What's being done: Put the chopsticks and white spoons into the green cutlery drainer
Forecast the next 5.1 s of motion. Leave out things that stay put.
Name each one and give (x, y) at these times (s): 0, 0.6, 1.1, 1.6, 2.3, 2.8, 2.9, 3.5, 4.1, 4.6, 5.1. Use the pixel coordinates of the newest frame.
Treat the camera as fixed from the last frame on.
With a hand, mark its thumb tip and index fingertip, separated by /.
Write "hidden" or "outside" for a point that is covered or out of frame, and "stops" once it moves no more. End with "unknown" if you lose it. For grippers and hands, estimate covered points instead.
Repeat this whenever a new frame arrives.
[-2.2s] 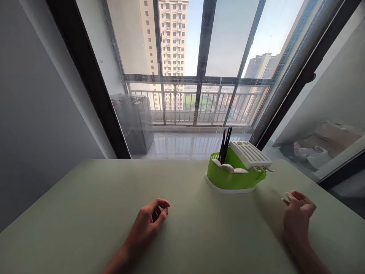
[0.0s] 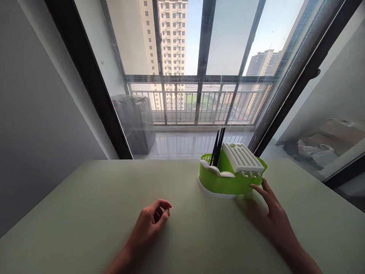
green cutlery drainer: (230, 174) (218, 180) (197, 189) (197, 190) (197, 189) (201, 190) stops
bunch of black chopsticks: (217, 149) (217, 149) (217, 149) (217, 149) (217, 149) (217, 149) (195, 168) (194, 167) (191, 166) (179, 153) (97, 154)
right hand: (251, 200)/(249, 187) (241, 208)/(236, 193) (223, 225)/(216, 205) (220, 226)/(214, 205) (216, 224)/(210, 201) (218, 225)/(209, 200) (217, 224)/(209, 199) (217, 225)/(209, 199) (218, 226)/(209, 199) (218, 226)/(211, 201) (218, 227)/(213, 202)

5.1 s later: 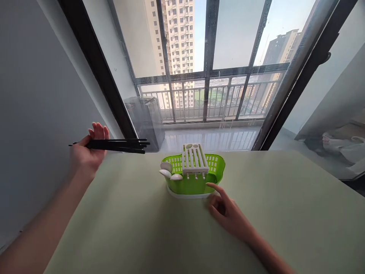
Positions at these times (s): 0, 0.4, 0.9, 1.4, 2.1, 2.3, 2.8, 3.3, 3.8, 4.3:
bunch of black chopsticks: (112, 145) (111, 190) (117, 210) (115, 219) (114, 220) (112, 221) (118, 201) stops
left hand: (94, 138)/(86, 131) (108, 175)/(101, 169) (129, 175)/(126, 179) (135, 181)/(130, 188) (133, 181)/(127, 177) (131, 181)/(126, 176) (159, 169)/(166, 158) (174, 166)/(173, 161) (177, 167)/(177, 166) (178, 164)/(178, 170)

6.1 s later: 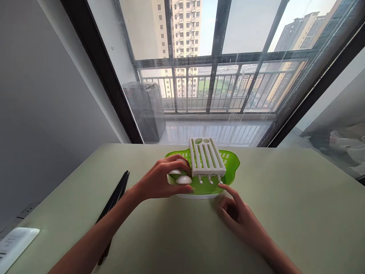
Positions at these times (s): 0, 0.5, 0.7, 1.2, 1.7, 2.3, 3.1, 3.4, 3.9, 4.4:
bunch of three white spoons: (180, 175) (179, 170) (179, 170) (173, 164) (145, 145) (130, 191) (140, 202) (147, 204) (152, 203) (152, 202)
left hand: (194, 194)/(191, 178) (191, 175)/(188, 173) (191, 174)/(187, 173) (180, 159)/(177, 163) (120, 125)/(131, 135) (136, 160)/(135, 172) (152, 179)/(142, 189) (153, 180)/(147, 188) (154, 180)/(148, 184) (156, 180)/(147, 182)

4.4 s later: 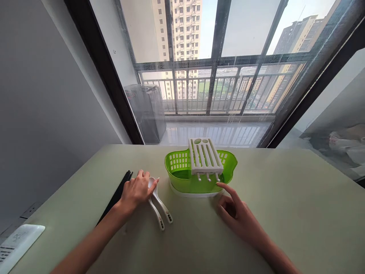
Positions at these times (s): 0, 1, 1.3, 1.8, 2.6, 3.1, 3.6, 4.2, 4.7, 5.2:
bunch of three white spoons: (153, 200) (151, 203) (156, 207) (156, 207) (156, 207) (156, 207) (156, 207) (156, 207) (156, 207) (148, 201)
left hand: (157, 179)/(148, 182) (156, 180)/(146, 179) (158, 168)/(153, 159) (195, 155)/(202, 147) (227, 162)/(226, 151) (220, 157)/(220, 149) (183, 138)/(185, 138) (165, 145)/(168, 141) (166, 187)/(166, 181) (155, 213)/(162, 194)

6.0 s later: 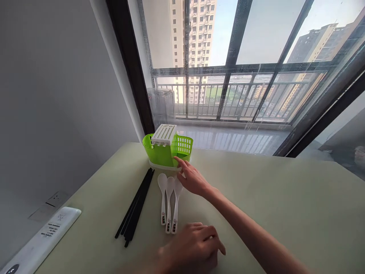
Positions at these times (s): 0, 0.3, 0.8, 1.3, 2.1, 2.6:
left hand: (212, 249)/(222, 254) (208, 250)/(218, 256) (213, 248)/(216, 259) (219, 251)/(214, 260) stops
right hand: (181, 173)/(175, 158) (200, 180)/(194, 176) (210, 193)/(205, 194) stops

